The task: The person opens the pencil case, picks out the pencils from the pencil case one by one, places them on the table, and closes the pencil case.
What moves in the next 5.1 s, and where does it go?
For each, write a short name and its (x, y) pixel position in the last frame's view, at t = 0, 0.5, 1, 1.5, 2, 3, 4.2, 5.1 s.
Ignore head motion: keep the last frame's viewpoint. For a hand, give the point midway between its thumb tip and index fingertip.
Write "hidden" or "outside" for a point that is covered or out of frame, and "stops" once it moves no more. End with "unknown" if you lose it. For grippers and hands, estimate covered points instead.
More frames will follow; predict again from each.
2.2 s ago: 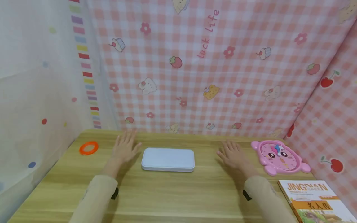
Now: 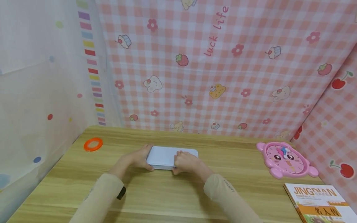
green pencil: hidden hidden hidden hidden hidden hidden (177, 147) (217, 148)
right hand: (176, 162) (188, 154) (191, 152) (194, 140) (194, 142) (188, 147) (194, 147) (226, 148)

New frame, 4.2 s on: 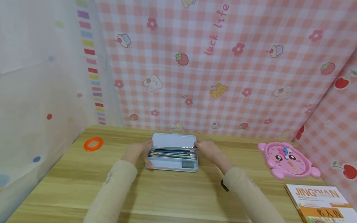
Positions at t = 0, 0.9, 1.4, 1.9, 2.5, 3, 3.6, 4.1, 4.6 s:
green pencil: (176, 147) (217, 148) (218, 147) stops
dark pencil: hidden hidden hidden hidden hidden hidden hidden (185, 146) (207, 146)
right hand: (194, 147) (227, 148) (228, 146) unknown

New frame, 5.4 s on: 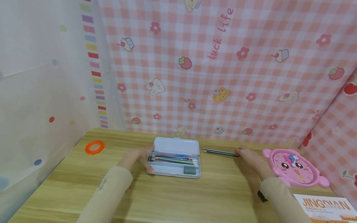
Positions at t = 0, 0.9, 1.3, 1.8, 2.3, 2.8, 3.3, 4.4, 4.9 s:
dark pencil: hidden hidden hidden hidden hidden (172, 159) (171, 158) (213, 148) (223, 153)
right hand: (232, 152) (232, 153) (231, 153) (216, 153) (195, 155) (184, 159) (185, 157) (224, 149) (233, 153)

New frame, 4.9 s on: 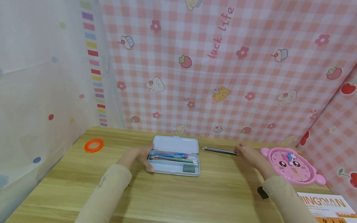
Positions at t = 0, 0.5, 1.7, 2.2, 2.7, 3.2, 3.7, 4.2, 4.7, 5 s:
right hand: (232, 151) (229, 152) (218, 152) (194, 155) (184, 159) (182, 158) (181, 158) (183, 158) (185, 158) (190, 155)

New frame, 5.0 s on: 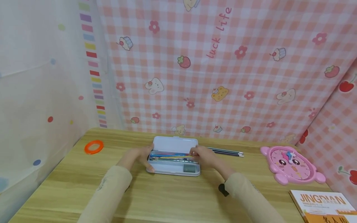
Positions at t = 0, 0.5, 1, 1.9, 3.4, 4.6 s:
yellow pencil: (176, 157) (206, 153) (223, 154) (225, 154) (220, 154) (220, 154)
right hand: (190, 155) (211, 153) (229, 154) (230, 155) (212, 155) (185, 161)

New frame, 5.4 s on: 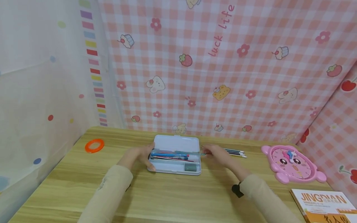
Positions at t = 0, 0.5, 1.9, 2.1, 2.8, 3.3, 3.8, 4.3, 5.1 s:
green pencil: (192, 153) (210, 151) (226, 155) stops
light green pencil: hidden hidden hidden hidden hidden hidden hidden (174, 159) (196, 151)
right hand: (202, 153) (220, 152) (232, 155) (232, 155) (223, 154) (200, 154) (186, 159) (186, 160) (208, 153)

